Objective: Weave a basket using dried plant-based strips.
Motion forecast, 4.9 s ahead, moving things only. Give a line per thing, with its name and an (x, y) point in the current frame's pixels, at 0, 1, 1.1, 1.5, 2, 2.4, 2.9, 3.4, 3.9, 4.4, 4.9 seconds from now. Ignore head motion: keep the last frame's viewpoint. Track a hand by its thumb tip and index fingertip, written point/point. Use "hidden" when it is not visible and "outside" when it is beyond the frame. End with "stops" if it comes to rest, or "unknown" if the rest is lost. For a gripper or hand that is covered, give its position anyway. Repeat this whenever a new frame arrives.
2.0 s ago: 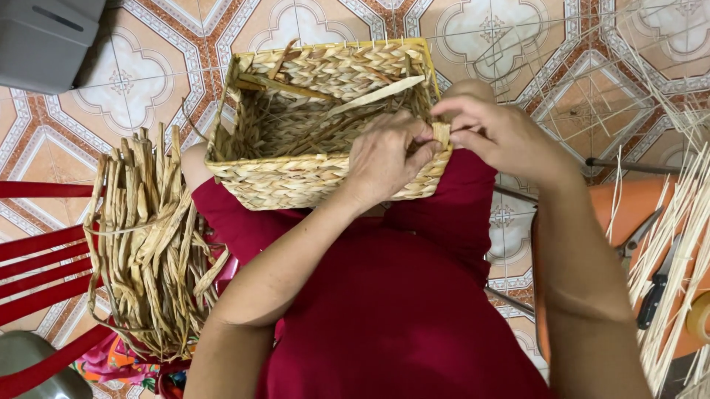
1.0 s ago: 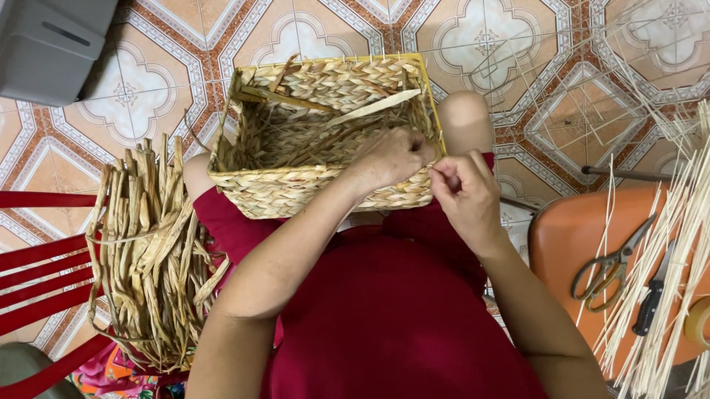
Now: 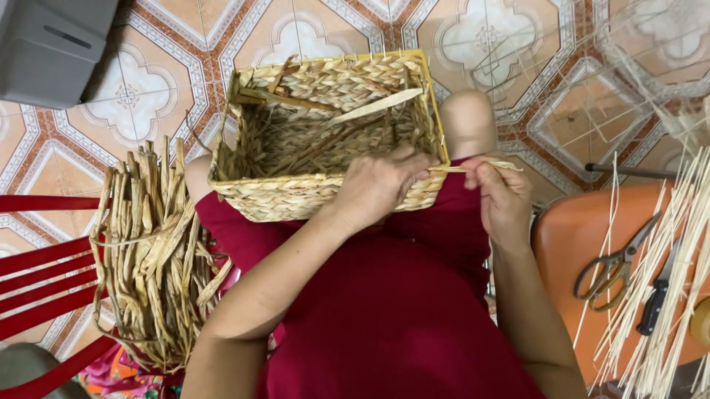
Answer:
woven rectangular basket: (330, 135) (357, 181) (348, 170) (341, 165) (343, 157) (342, 152) (344, 149) (339, 153) (336, 155) (331, 158) (337, 158)
short dried plant strip: (475, 167) (334, 205) (326, 199) (321, 212) (307, 208) (293, 206) (293, 208) (294, 216) (289, 212) (302, 234) (292, 201)
left hand: (417, 167)/(433, 158) (309, 193)/(306, 201) (298, 191)/(298, 197) (300, 225)/(296, 215) (307, 224)/(296, 211) (306, 216)/(289, 208) (310, 221)/(283, 209) (299, 230)/(278, 212) (286, 221)/(284, 215) (296, 228)/(289, 216) (296, 215)/(291, 218)
right hand: (484, 164)/(472, 163) (348, 198)/(346, 197) (340, 194)/(339, 195) (332, 203)/(335, 200) (326, 192)/(312, 188) (300, 195)/(299, 193) (300, 200)/(295, 197) (311, 208)/(311, 208) (304, 237)/(295, 231) (311, 253)/(315, 244) (289, 184)/(288, 179)

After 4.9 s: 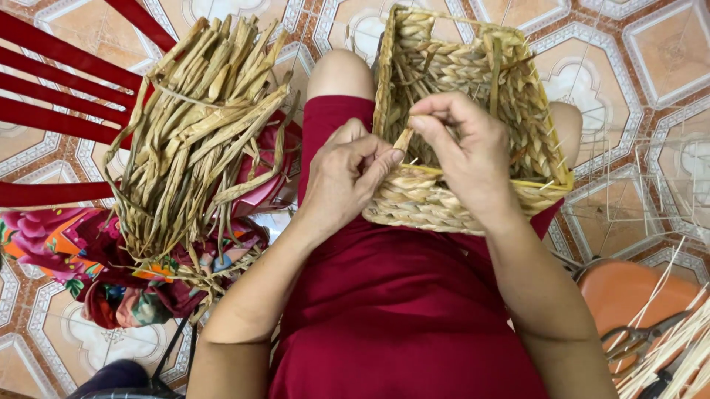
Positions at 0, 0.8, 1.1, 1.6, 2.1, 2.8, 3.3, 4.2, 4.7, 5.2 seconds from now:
short dried plant strip: (404, 140) (404, 147) (400, 162) (395, 180) (395, 177) (391, 178) hidden hidden hidden hidden
long dried plant strip: (488, 150) (488, 150) (488, 150) (473, 166) (453, 112) (455, 54) (511, 208) (483, 221) (492, 207) (554, 137)
left hand: (399, 156)/(386, 157) (392, 178)/(383, 146) (389, 183)/(381, 168) (384, 198)/(380, 182) (384, 193)/(379, 177) (383, 192)/(381, 169) (499, 226)/(518, 210) (419, 97)/(433, 92) (419, 121)/(421, 108) (451, 180)/(444, 149)
right hand: (416, 119)/(419, 114) (448, 120)/(437, 123) (496, 74)/(486, 77) (490, 142)/(483, 137) (491, 69)/(486, 73) (477, 78)/(478, 77) (513, 282)/(514, 266) (509, 322)/(506, 310) (579, 262)/(583, 244) (470, 175)/(461, 165)

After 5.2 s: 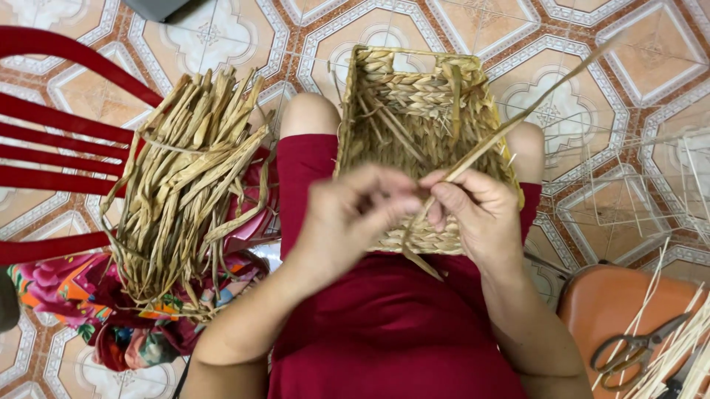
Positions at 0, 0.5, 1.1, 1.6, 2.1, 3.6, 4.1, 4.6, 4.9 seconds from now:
woven rectangular basket: (425, 150) (425, 150) (425, 150) (415, 143) (411, 139) (416, 143) stops
short dried plant strip: hidden (354, 215) (354, 215) (354, 215) (354, 215) (364, 180) (368, 183) stops
long dried plant strip: (477, 152) (468, 142) (478, 176) (534, 265) (481, 227) (471, 234) (436, 158) (389, 105) (421, 103)
left hand: (408, 197)/(400, 170) (424, 233)/(423, 237) (428, 268)/(429, 267) (333, 203)/(338, 187) (337, 198)/(346, 187) (354, 195)/(349, 186) (360, 204)/(355, 192) (355, 199)/(352, 195) (356, 198)/(351, 194)
right hand: (436, 190)/(427, 181) (457, 158)/(448, 155) (534, 100)/(518, 107) (552, 247)/(555, 233) (367, 205)/(373, 193) (563, 275)/(552, 235) unknown

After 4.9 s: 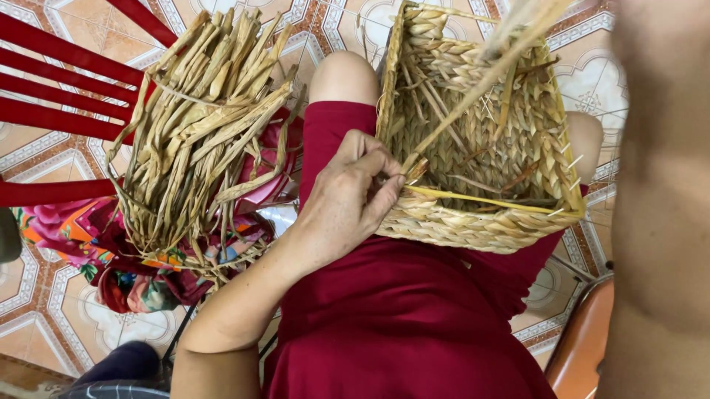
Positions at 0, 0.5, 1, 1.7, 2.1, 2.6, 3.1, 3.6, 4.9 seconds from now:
long dried plant strip: (488, 80) (448, 65) (442, 68) (439, 56) (440, 40) (437, 41) (439, 45) (401, 193) (512, 152)
left hand: (400, 181)/(394, 176) (398, 176)/(388, 169) (397, 179)/(390, 170) (395, 186)/(388, 171) (386, 190)/(385, 170) (385, 188)/(380, 164) (404, 177)/(393, 167) (402, 174)/(391, 168) (396, 185)/(404, 176)
right hand: (534, 40)/(513, 52) (440, 68)/(433, 74) (436, 61)/(427, 61) (405, 111)/(403, 112) (401, 120)/(405, 115) (397, 126)/(394, 118) (439, 128)/(448, 113) (403, 232)/(407, 221) unknown

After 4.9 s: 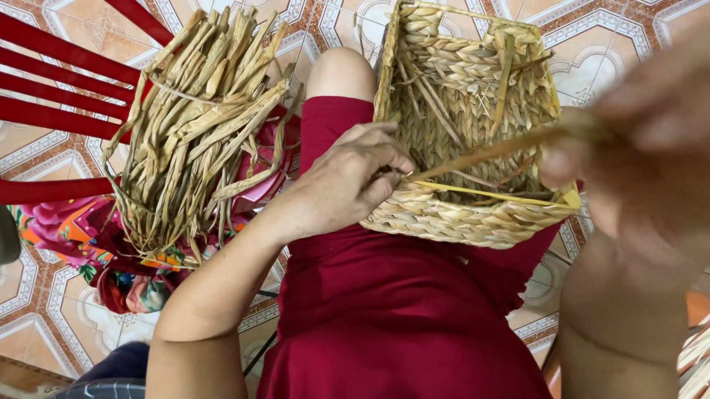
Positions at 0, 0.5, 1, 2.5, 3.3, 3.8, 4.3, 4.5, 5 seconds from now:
long dried plant strip: (510, 146) (424, 74) (482, 90) (439, 76) (467, 74) (441, 103) (439, 291) (447, 291) (431, 290)
left hand: (395, 179)/(403, 170) (396, 181)/(399, 170) (412, 194)/(409, 172) (402, 199)/(394, 173) (410, 190)/(402, 177) (398, 172)/(400, 173) (409, 172)/(398, 178) (405, 170)/(394, 177) (404, 192)/(418, 177)

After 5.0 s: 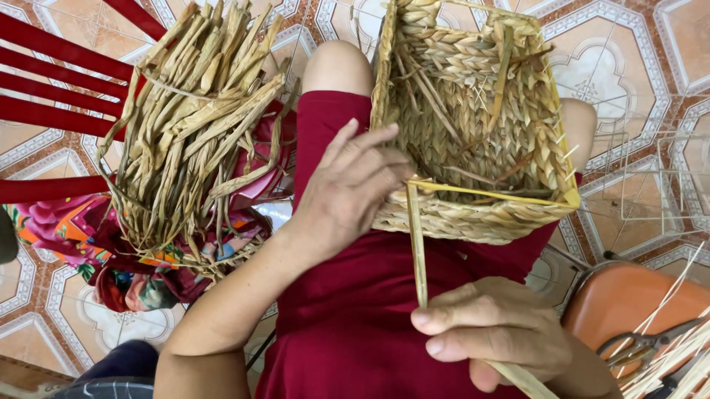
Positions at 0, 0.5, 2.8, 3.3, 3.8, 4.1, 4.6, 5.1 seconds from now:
long dried plant strip: (422, 288) (438, 78) (465, 64) (469, 67) (481, 74) (490, 93) (469, 103) (451, 105)
left hand: (395, 190)/(409, 173) (408, 183)/(396, 173) (414, 178)/(403, 167) (429, 143)/(422, 141) (428, 173)/(418, 143) (411, 180)/(398, 171) (392, 198)/(391, 176) (389, 198)/(389, 168)
right hand: (481, 390)/(439, 341) outside/(527, 5) (553, 15)/(545, 33) unknown

